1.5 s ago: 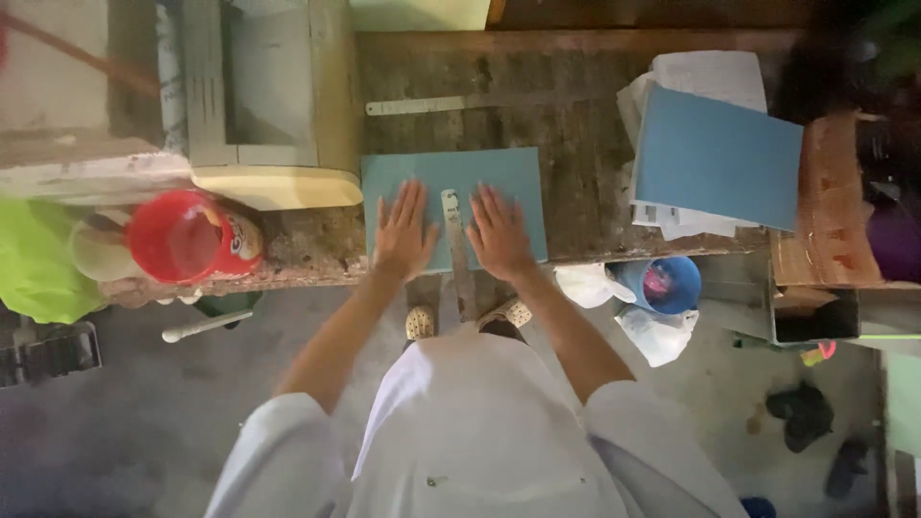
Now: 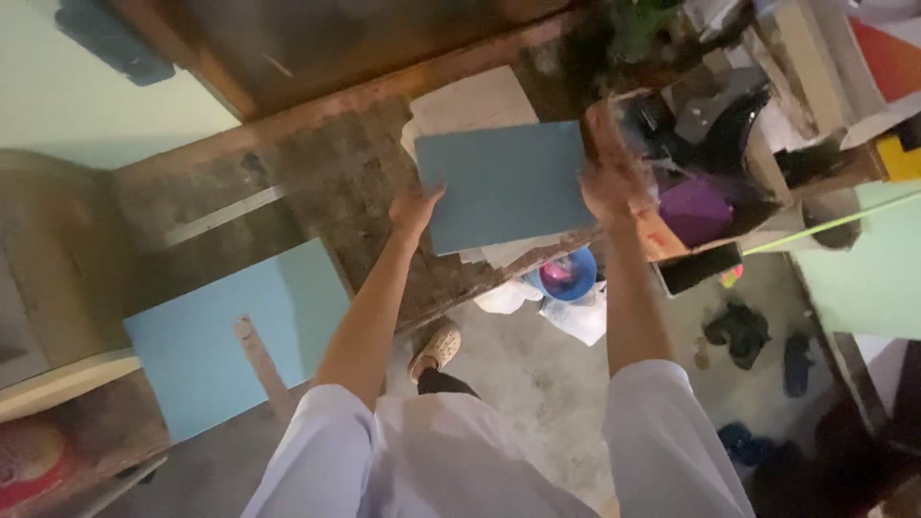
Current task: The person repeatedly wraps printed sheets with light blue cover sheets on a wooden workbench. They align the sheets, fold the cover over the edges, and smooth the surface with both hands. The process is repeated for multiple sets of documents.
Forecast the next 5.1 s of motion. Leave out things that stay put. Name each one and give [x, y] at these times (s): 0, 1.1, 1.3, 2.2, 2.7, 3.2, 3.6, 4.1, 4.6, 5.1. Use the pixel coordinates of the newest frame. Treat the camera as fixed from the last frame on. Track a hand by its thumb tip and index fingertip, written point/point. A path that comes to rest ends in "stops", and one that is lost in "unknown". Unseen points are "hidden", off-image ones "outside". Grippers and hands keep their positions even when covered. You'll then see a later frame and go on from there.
printed sheet set with light blue cover: [507, 186] [645, 295] [594, 299] [196, 364] [199, 369] [181, 358] [212, 353] [213, 354] [195, 365] [199, 366]
left hand: [448, 189]/[425, 203] [595, 364]/[584, 366] [489, 323]/[499, 328] [128, 399]/[114, 409] [161, 370]/[128, 356] [138, 364]/[106, 348] [165, 367]/[141, 357] [170, 363]/[150, 356] [167, 366]/[146, 359] [168, 369]/[139, 366]
right hand: [578, 168]/[580, 157] [669, 245]/[681, 238] [642, 247]/[656, 236] [357, 312]/[359, 299] [320, 323]/[342, 298] [309, 304]/[331, 281] [325, 298]/[341, 273] [323, 300]/[342, 278] [335, 312]/[362, 299] [345, 312]/[367, 303]

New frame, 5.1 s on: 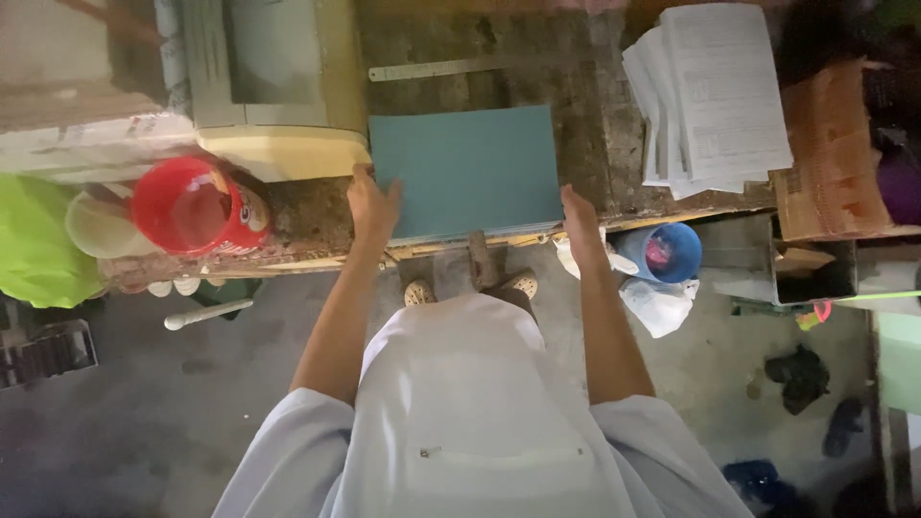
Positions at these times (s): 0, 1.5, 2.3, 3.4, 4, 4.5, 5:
printed sheet set with light blue cover: [465, 173] [466, 171] [463, 172] [471, 155] [465, 162] [476, 169] [471, 169]
left hand: [399, 182]/[374, 171] [390, 163]/[355, 165] [554, 112]/[542, 128] [435, 148]/[405, 125] [381, 176]/[351, 160] [410, 129]/[404, 141] [421, 129]/[406, 97]
right hand: [565, 184]/[564, 190] [564, 115]/[564, 134] [600, 206]/[554, 217] [565, 165]/[576, 174] [570, 184]/[585, 165] [422, 219]/[413, 233] [429, 222]/[415, 237]

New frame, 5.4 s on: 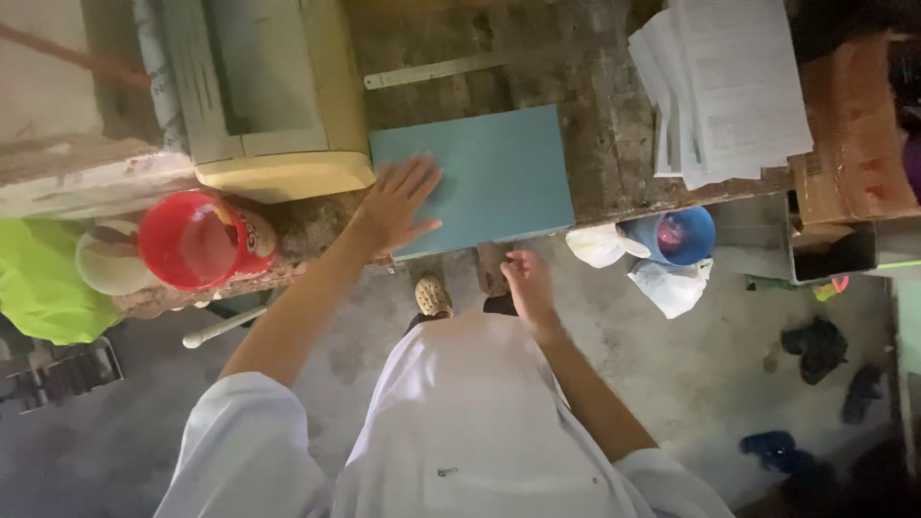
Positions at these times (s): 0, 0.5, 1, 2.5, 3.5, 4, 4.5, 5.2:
short metal ruler: [488, 262] [488, 262] [488, 262] [488, 262] [486, 253] [489, 254] [536, 308] [480, 222]
left hand: [442, 222]/[441, 173] [409, 241]/[379, 231] [447, 249]/[442, 190] [456, 254]/[500, 204] [436, 252]/[500, 219] [507, 238]/[506, 180] [508, 242]/[519, 200] [486, 203]/[525, 190]
right hand: [502, 262]/[509, 255] [562, 201]/[571, 198] [552, 235]/[589, 217] [502, 260]/[510, 252] [488, 254]/[475, 256] [491, 263]/[482, 270] [562, 341]/[557, 352] [485, 248]/[474, 249]

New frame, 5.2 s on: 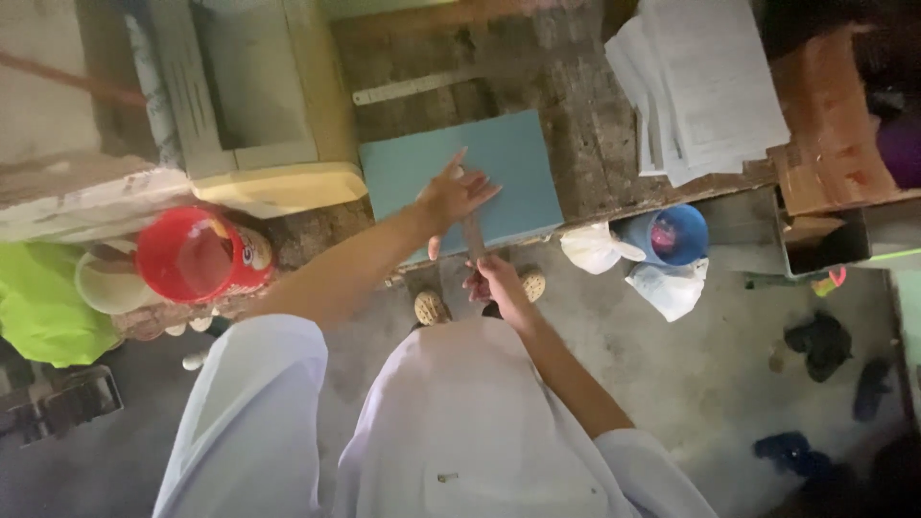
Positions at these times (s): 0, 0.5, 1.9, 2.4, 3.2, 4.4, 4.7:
left hand: [475, 213]/[511, 197] [459, 262]/[470, 188] [449, 250]/[446, 215] [430, 260]/[396, 219] [416, 264]/[379, 223] [433, 287]/[450, 253] [428, 291]/[441, 254]
right hand: [478, 259]/[468, 261] [515, 259]/[518, 250] [520, 242]/[514, 214] [538, 237]/[551, 207] [545, 232]/[559, 208] [525, 255]/[526, 224] [530, 258]/[536, 222]

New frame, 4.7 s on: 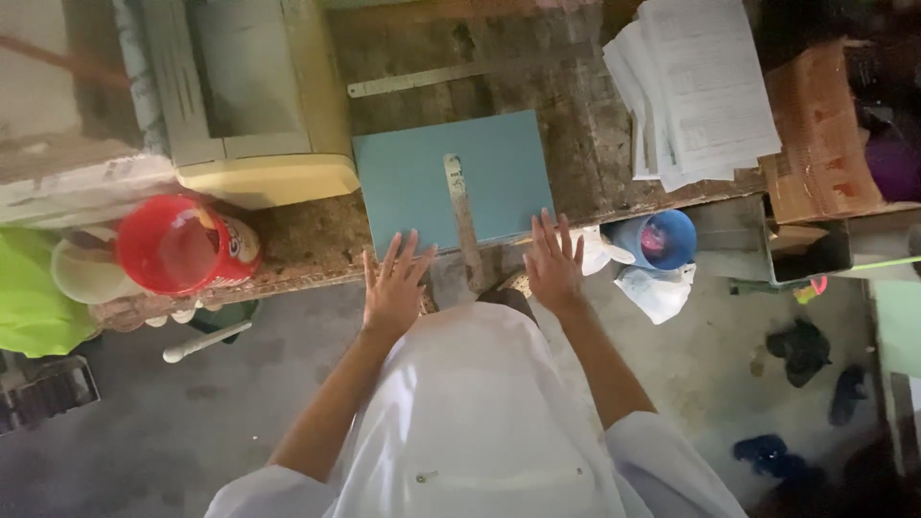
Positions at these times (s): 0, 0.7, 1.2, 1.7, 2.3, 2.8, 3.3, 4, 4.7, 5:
printed sheet set with light blue cover: [705, 82] [705, 82] [705, 82] [705, 82] [701, 77] [695, 80] [688, 79] [702, 65] [794, 109] [845, 124]
left hand: [421, 286]/[436, 249] [474, 248]/[470, 214] [705, 187]/[720, 147] [746, 168]/[743, 112] [757, 140]/[741, 115] [750, 143]/[739, 119] [739, 142]/[719, 130] [729, 44]/[701, 22] [902, 68]/outside [812, 88]/[744, 4]
right hand: [525, 256]/[532, 219] [555, 343]/[551, 300] [670, 274]/[676, 256] [777, 181]/[772, 169] [777, 134]/[766, 133] [770, 137]/[764, 136] [751, 126]/[775, 115] [765, 133]/[786, 92] [863, 149]/[903, 111] outside

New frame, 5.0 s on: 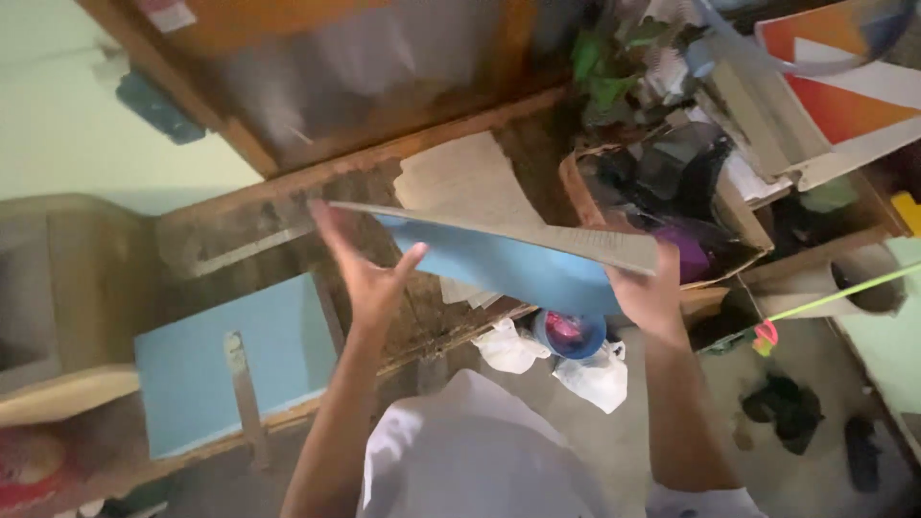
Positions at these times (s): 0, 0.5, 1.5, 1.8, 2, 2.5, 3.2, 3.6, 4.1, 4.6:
printed sheet set with light blue cover: [504, 259] [501, 200] [516, 210] [587, 318] [589, 322] [457, 258] [327, 398] [239, 363] [243, 354] [254, 350]
left hand: [425, 248]/[316, 203] [437, 216]/[425, 227] [449, 212]/[424, 201] [546, 375]/[536, 381] [540, 380]/[528, 399] [346, 300]/[314, 307] outside [82, 434]/[71, 455] [141, 378]/[117, 376] [161, 374]/[142, 377]
right hand: [605, 250]/[609, 262] [559, 243]/[591, 249] [562, 235]/[598, 229] [622, 246]/[663, 244] [665, 252]/[712, 252] [538, 235]/[544, 211] [397, 261]/[400, 260] [336, 308]/[354, 291] [299, 320]/[320, 307] [314, 315]/[333, 306]

